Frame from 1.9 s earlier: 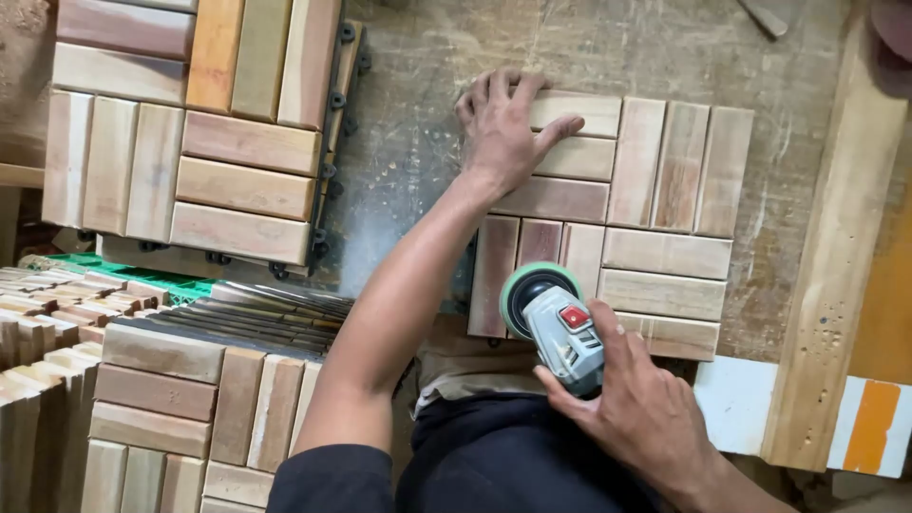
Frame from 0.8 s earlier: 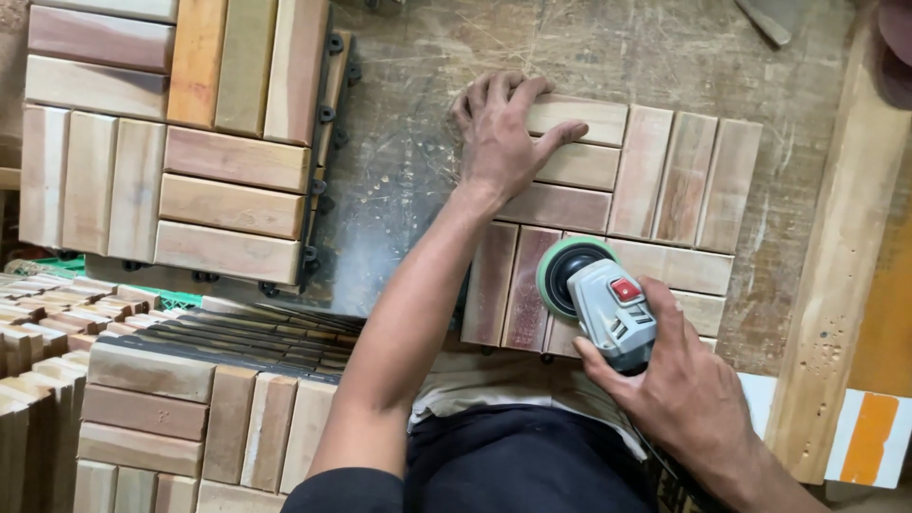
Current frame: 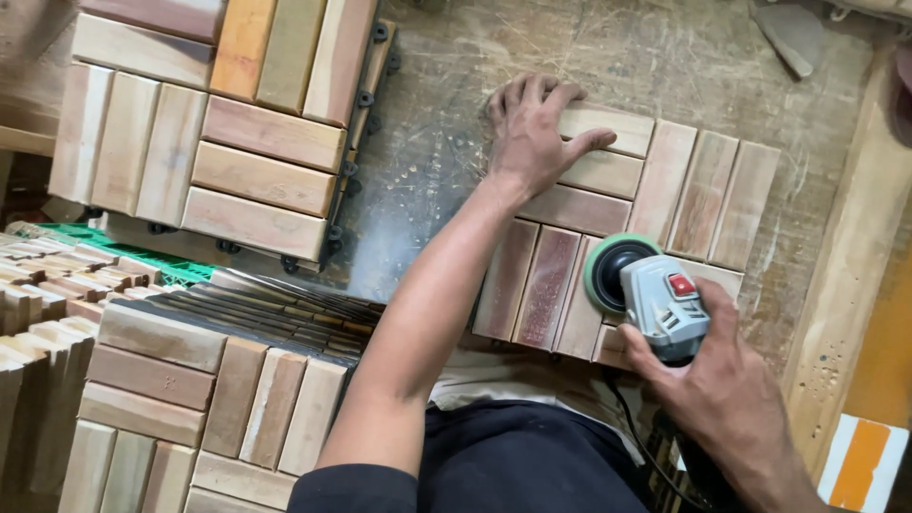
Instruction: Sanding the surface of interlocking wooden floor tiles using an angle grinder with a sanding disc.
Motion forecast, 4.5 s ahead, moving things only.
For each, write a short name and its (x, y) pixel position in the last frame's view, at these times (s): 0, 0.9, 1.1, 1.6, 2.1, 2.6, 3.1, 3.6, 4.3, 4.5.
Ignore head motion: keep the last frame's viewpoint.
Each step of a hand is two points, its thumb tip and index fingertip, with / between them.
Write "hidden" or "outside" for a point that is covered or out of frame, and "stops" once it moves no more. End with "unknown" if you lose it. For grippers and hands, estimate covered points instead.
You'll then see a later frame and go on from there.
angle grinder with green sanding disc: (668, 315) (721, 342) (661, 371) (773, 379) (682, 403) (781, 382) (779, 321) (734, 320) (843, 167) (822, 151)
left hand: (615, 138)/(583, 97) (616, 135)/(590, 97) (614, 136)/(587, 98) (605, 131)/(581, 97) (601, 129)/(579, 98) (623, 300)/(613, 216) (611, 331)/(596, 244) (584, 291)/(562, 221) (590, 297)/(566, 219) (590, 296)/(566, 218)
right hand: (627, 340)/(692, 289) (681, 363)/(746, 322) (622, 406)/(692, 335) (730, 386)/(810, 365) (638, 430)/(716, 371) (738, 390)/(811, 366) (735, 327)/(804, 301) (698, 342)/(762, 299) (801, 163)/(879, 148) (781, 149)/(857, 135)

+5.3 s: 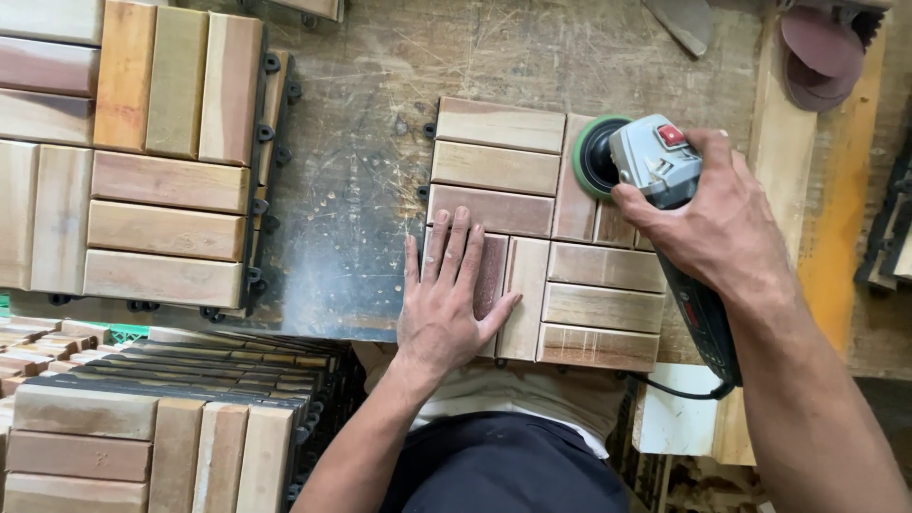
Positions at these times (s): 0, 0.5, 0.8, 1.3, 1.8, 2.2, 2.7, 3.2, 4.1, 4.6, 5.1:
angle grinder with green sanding disc: (660, 168) (667, 234) (694, 184) (690, 147) (695, 242) (734, 166) (703, 166) (720, 286) (697, 121) (638, 239) (646, 116)
right hand: (621, 189)/(685, 138) (632, 268)/(665, 182) (661, 209)/(700, 130) (657, 155)/(697, 90) (664, 268)/(692, 185) (703, 183)/(739, 108) (668, 180)/(708, 108) (687, 315)/(718, 230) (666, 127)/(700, 65) (608, 273)/(631, 181) (614, 138)/(642, 61)

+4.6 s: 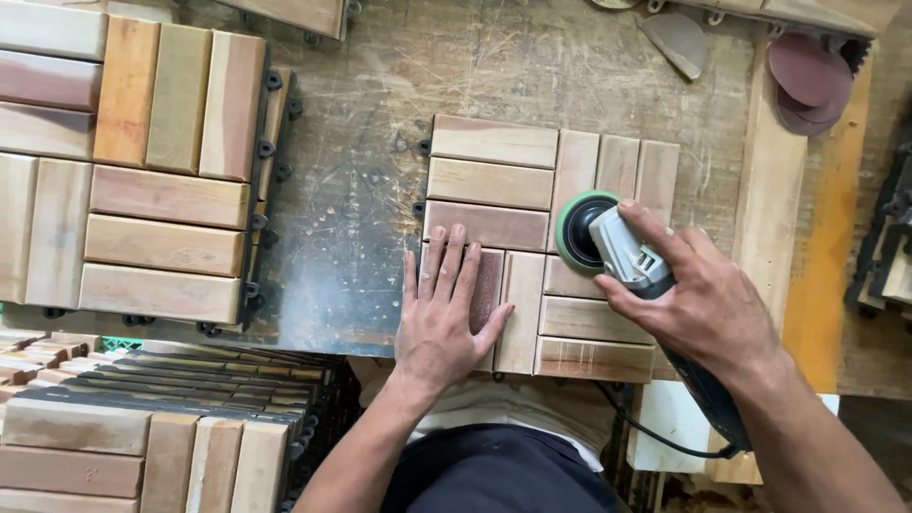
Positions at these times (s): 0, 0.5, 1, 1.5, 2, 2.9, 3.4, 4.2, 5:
angle grinder with green sanding disc: (634, 258) (642, 139) (619, 240) (650, 164) (673, 217) (693, 147) (600, 244) (601, 242) (579, 168)
left hand: (513, 306)/(477, 241) (513, 308)/(475, 241) (513, 307)/(475, 240) (513, 306)/(476, 241) (514, 306)/(478, 241) (513, 306)/(477, 241) (498, 293)/(443, 234) stops
right hand: (604, 291)/(627, 201) (611, 160)/(639, 85) (593, 274)/(613, 183) (616, 187)/(649, 109) (641, 240)/(672, 163) (659, 165)/(698, 91) (572, 276)/(592, 188) (574, 275)/(593, 191) (548, 193)/(573, 113)

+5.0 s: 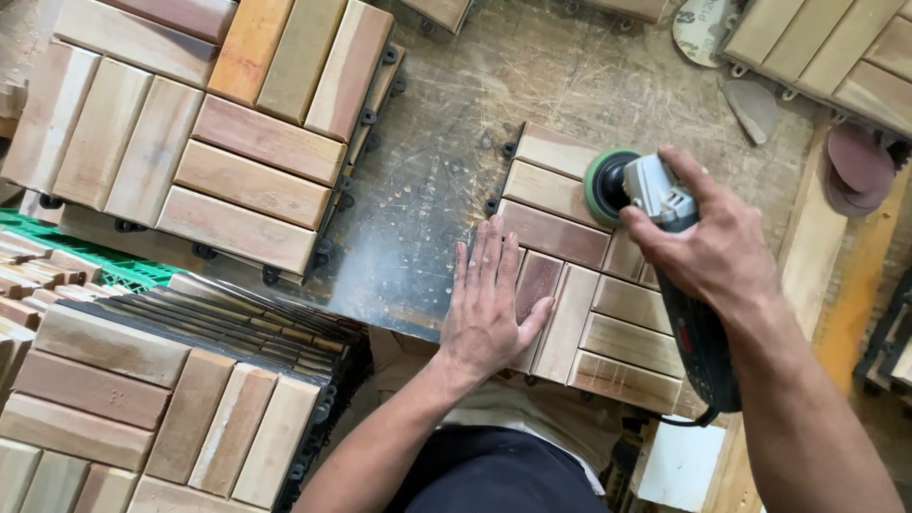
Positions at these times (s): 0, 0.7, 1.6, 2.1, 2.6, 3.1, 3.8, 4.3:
angle grinder with green sanding disc: (663, 198) (657, 165) (611, 148) (554, 229) (584, 135) (591, 131) (673, 163) (708, 179)
left hand: (552, 301)/(510, 234) (547, 296)/(509, 233) (533, 295)/(489, 234) (524, 296)/(470, 242) (536, 298)/(488, 235) (543, 295)/(497, 234) (546, 298)/(506, 232) (545, 298)/(504, 234)
right hand: (630, 215)/(664, 148) (624, 181)/(663, 116) (581, 170)/(616, 99) (529, 262)/(548, 182) (554, 155)/(589, 86) (561, 150)/(594, 84) (641, 176)/(677, 119) (675, 187)/(719, 134)

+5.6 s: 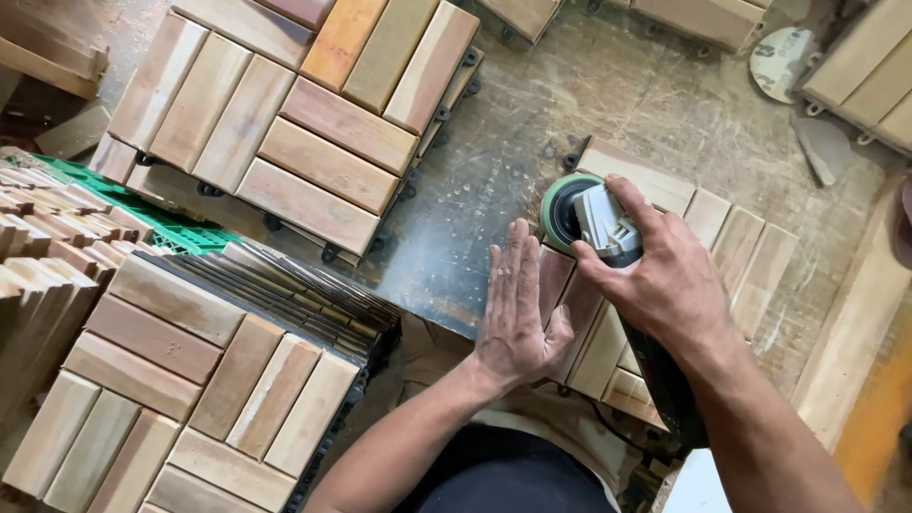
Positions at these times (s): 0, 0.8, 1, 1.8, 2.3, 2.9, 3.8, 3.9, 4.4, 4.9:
angle grinder with green sanding disc: (608, 231) (755, 292) (768, 320) (661, 324) (622, 387) (570, 370) (605, 282) (589, 311) (574, 382) (660, 285)
left hand: (559, 312)/(530, 244) (581, 312)/(545, 240) (581, 310)/(544, 240) (560, 294)/(538, 229) (536, 274)/(541, 229) (500, 254)/(530, 218) (479, 241)/(508, 201) (476, 240)/(507, 201) (476, 240)/(509, 201) (500, 249)/(514, 204)
right hand: (576, 252)/(609, 179) (718, 301)/(769, 243) (729, 324)/(779, 271) (630, 349)/(668, 270) (594, 415)/(618, 335) (548, 406)/(562, 321) (578, 316)/(604, 233) (561, 348)/(586, 260) (548, 416)/(564, 331) (627, 311)/(664, 234)

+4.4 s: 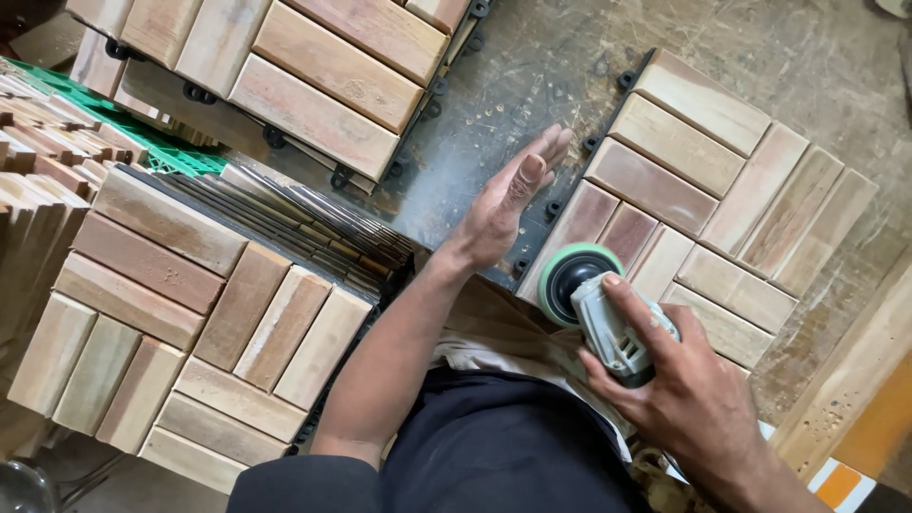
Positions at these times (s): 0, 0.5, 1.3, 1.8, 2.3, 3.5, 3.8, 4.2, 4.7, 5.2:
angle grinder with green sanding disc: (618, 333) (732, 231) (669, 371) (765, 299) (751, 352) (774, 407) (741, 391) (763, 396) (735, 398) (739, 394)
left hand: (530, 164)/(559, 124) (557, 177)/(566, 127) (592, 203)/(584, 141) (616, 259)/(619, 188) (640, 278)/(647, 197) (645, 259)/(662, 191) (643, 249)/(658, 191) stops
right hand: (584, 367)/(613, 279) (688, 259)/(745, 170) (631, 399)/(667, 319) (720, 327)/(779, 249) (706, 375)/(770, 299) (717, 414)/(812, 367) (679, 396)/(771, 351) (706, 396)/(797, 356) (681, 397)/(769, 360) (678, 396)/(774, 357)

